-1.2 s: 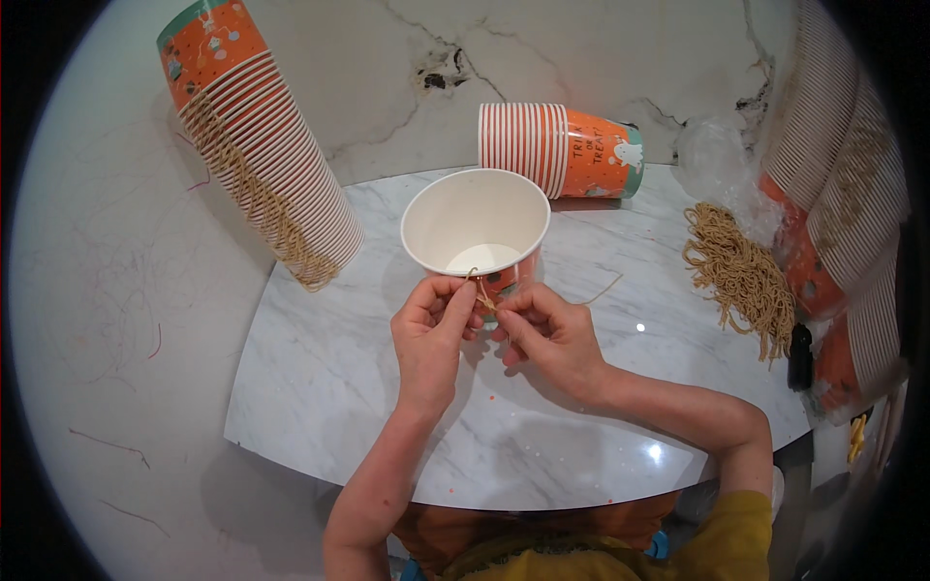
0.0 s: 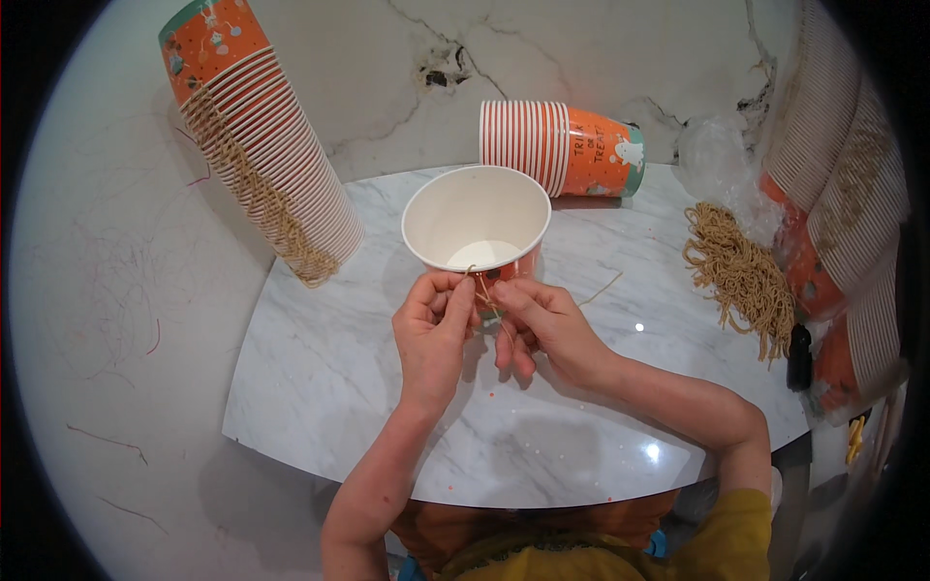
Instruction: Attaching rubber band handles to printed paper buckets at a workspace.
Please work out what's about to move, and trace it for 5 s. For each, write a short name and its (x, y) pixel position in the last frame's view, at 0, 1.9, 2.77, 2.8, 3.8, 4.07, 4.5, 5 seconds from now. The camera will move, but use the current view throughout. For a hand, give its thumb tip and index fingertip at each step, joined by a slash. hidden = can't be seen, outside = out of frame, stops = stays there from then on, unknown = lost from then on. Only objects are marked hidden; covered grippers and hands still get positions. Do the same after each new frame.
orange printed paper bucket: (478, 237) (484, 235) (486, 240) (487, 240) (522, 242) stops
left hand: (467, 279)/(470, 284) (478, 288)/(483, 294) (470, 288)/(475, 297) (470, 287)/(475, 296) (474, 322)/(482, 316) (486, 327)/(490, 323) (492, 333)/(497, 327) (496, 330)/(497, 333)
right hand: (504, 283)/(487, 309) (498, 330)/(510, 307) (502, 337)/(512, 330) (502, 338)/(513, 331) (491, 342)/(489, 348) (495, 342)/(492, 349) (496, 345)/(491, 349) (504, 357)/(496, 354)

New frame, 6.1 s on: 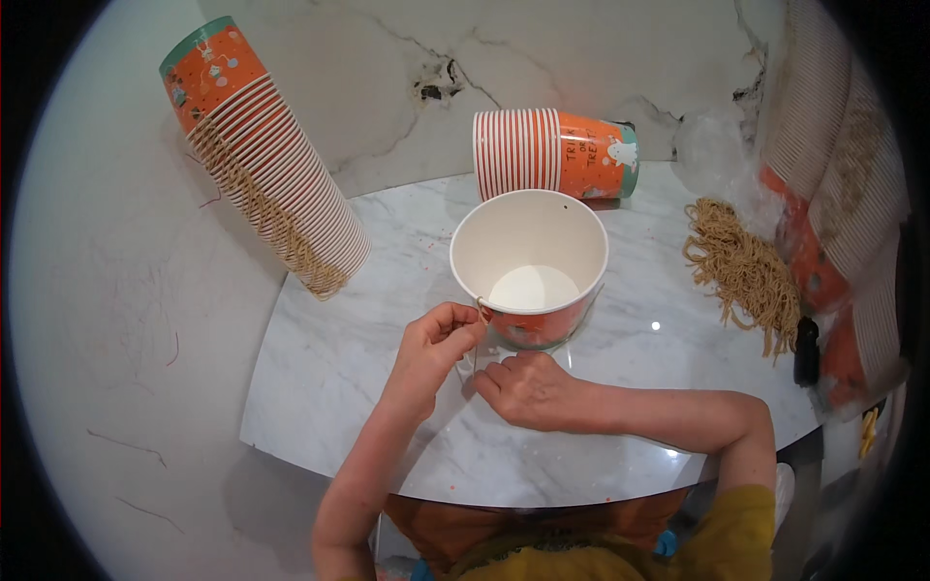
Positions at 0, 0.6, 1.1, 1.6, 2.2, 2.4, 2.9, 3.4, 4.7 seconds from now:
orange printed paper bucket: (529, 266) (528, 269) (530, 268) (527, 258) (524, 249) (520, 251) (506, 278) (478, 257) (475, 249)
tan elastic handle string: (477, 356) (483, 360) (474, 369) (463, 338) (515, 262) (526, 242) (534, 223) (523, 232) (544, 208)
left hand: (480, 327)/(486, 324) (480, 316)/(472, 320) (476, 312)/(470, 320) (437, 284)/(439, 281) (534, 353)/(551, 327) (535, 326)/(535, 283) (447, 283)/(440, 291) (508, 331)/(511, 291) (512, 323)/(519, 330)
right hand: (502, 392)/(498, 383) (497, 392)/(497, 384) (498, 404)/(497, 393) (471, 394)/(480, 392) (532, 270)/(534, 263) (545, 245)/(546, 237) (559, 220)/(560, 223) (549, 233)/(548, 236) (570, 215)/(556, 201)

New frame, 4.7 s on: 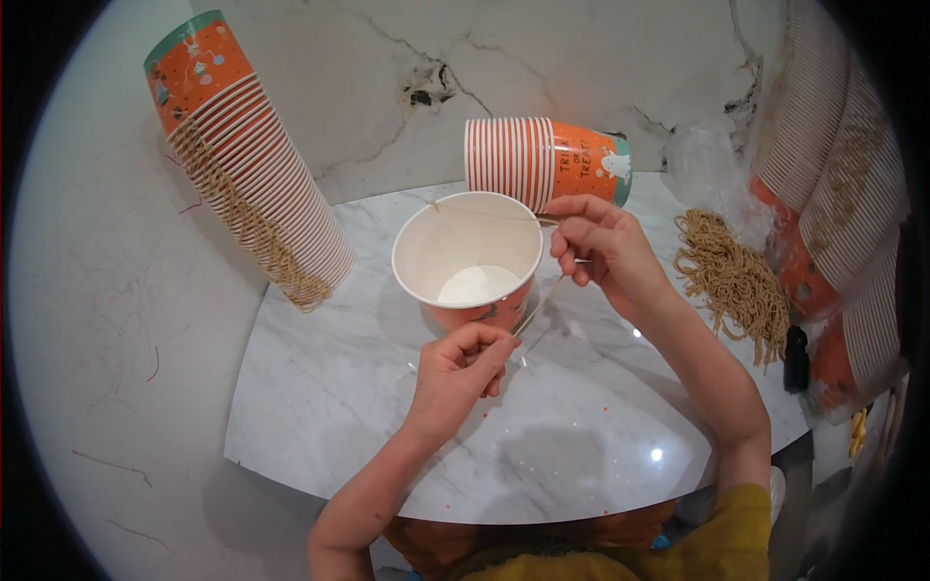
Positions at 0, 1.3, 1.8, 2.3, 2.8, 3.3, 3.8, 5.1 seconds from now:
orange printed paper bucket: (469, 261) (469, 261) (469, 261) (469, 261) (468, 262) (461, 265) (462, 263) (451, 272)
tan elastic handle string: (541, 221) (535, 229) (536, 230) (538, 233) (538, 233) (525, 226) (526, 225) (519, 236)
left hand: (507, 339)/(514, 346) (491, 339)/(491, 337) (488, 333)/(489, 330) (497, 346)/(501, 340) (474, 310)/(485, 290) (483, 308)/(492, 291) (482, 310)/(493, 290) (499, 314)/(497, 305)
right hand: (567, 229)/(552, 213) (522, 324)/(524, 317) (500, 347)/(494, 331) (523, 341)/(527, 335) (521, 312)/(522, 316) (519, 308)/(521, 311) (518, 308)/(520, 311) (510, 314)/(510, 324)

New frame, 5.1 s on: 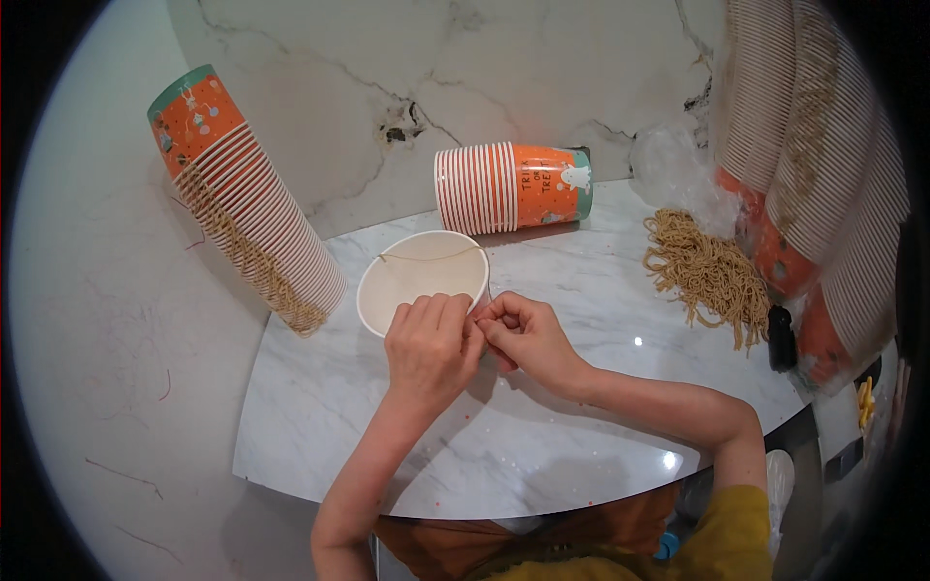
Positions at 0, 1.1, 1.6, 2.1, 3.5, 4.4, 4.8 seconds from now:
left hand: (470, 322)/(466, 314) (450, 345)/(452, 332) (465, 351)/(473, 345) (463, 357)/(462, 348) (450, 338)/(456, 319) (463, 325)/(476, 320) (471, 319)/(465, 326)
right hand: (481, 322)/(482, 331) (487, 336)/(489, 326) (501, 358)/(481, 343) (486, 353)/(476, 337) (480, 331)/(490, 331) (482, 332)/(489, 337) (479, 324)/(485, 328)

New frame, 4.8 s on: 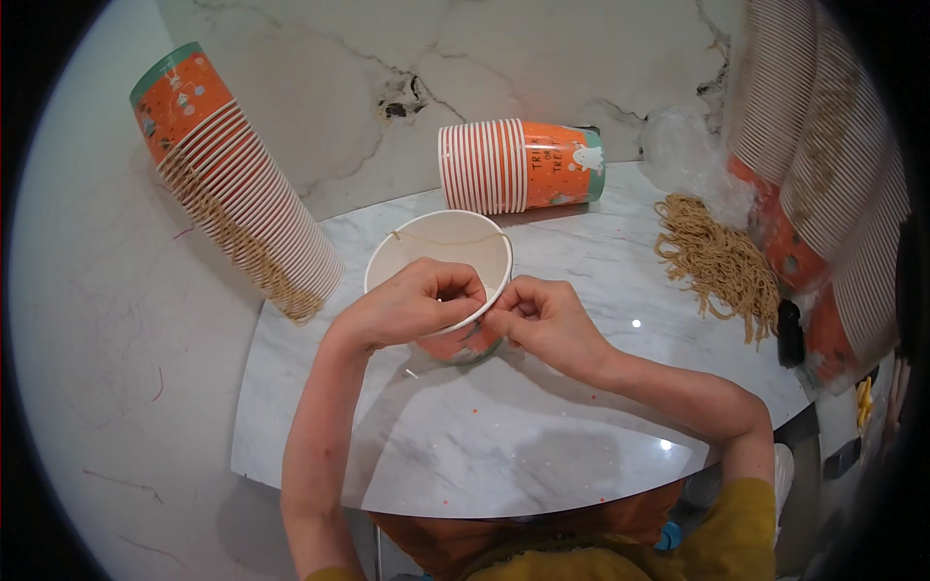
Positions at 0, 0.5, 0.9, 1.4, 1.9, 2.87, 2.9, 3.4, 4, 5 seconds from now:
orange printed paper bucket: (442, 282) (432, 280) (430, 284) (475, 240) (474, 244) (477, 256) (477, 256) (475, 255) (477, 258) (509, 253)
tan elastic handle string: (503, 237) (501, 244) (495, 255) (531, 233) (526, 234) (505, 268) (504, 268) (515, 257) (510, 255) (523, 251)
left hand: (480, 309)/(473, 317) (425, 317)/(423, 313) (465, 367)/(465, 363) (494, 316)/(491, 315) (498, 288)/(500, 291) (479, 302)/(481, 301) (477, 302)/(479, 301) (478, 304)/(486, 303) (490, 312)/(491, 313) (486, 314)/(481, 312)
right hand: (488, 315)/(493, 318) (510, 311)/(516, 305) (492, 349)/(495, 335) (508, 307)/(514, 302) (508, 311)/(511, 304) (513, 339)/(505, 323) (514, 340)/(503, 323) (519, 306)/(501, 289) (506, 315)/(502, 308) (501, 318)/(502, 312)

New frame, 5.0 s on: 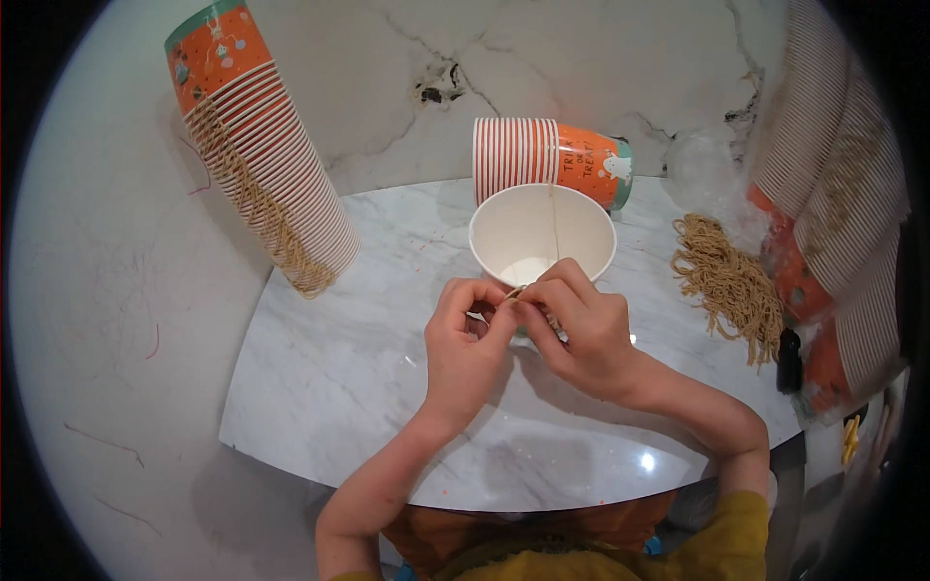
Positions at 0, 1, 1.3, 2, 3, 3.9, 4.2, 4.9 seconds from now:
orange printed paper bucket: (542, 247) (514, 247) (516, 248) (515, 253) stops
tan elastic handle string: (557, 247) (520, 223) (522, 222) (520, 225) (517, 243) (520, 248) stops
left hand: (511, 305)/(506, 302) (486, 294)/(479, 278) (492, 297)/(497, 272) (490, 312)/(486, 316) (490, 311)/(494, 308) (493, 308)/(499, 309) (496, 313)/(500, 306) (501, 316)/(507, 307)
right hand: (528, 310)/(530, 304) (513, 289)/(514, 281) (518, 293)/(522, 287) (517, 293)/(522, 289) (510, 310)/(515, 302) (518, 313)/(520, 303) (517, 318)/(519, 300) (525, 314)/(530, 304)

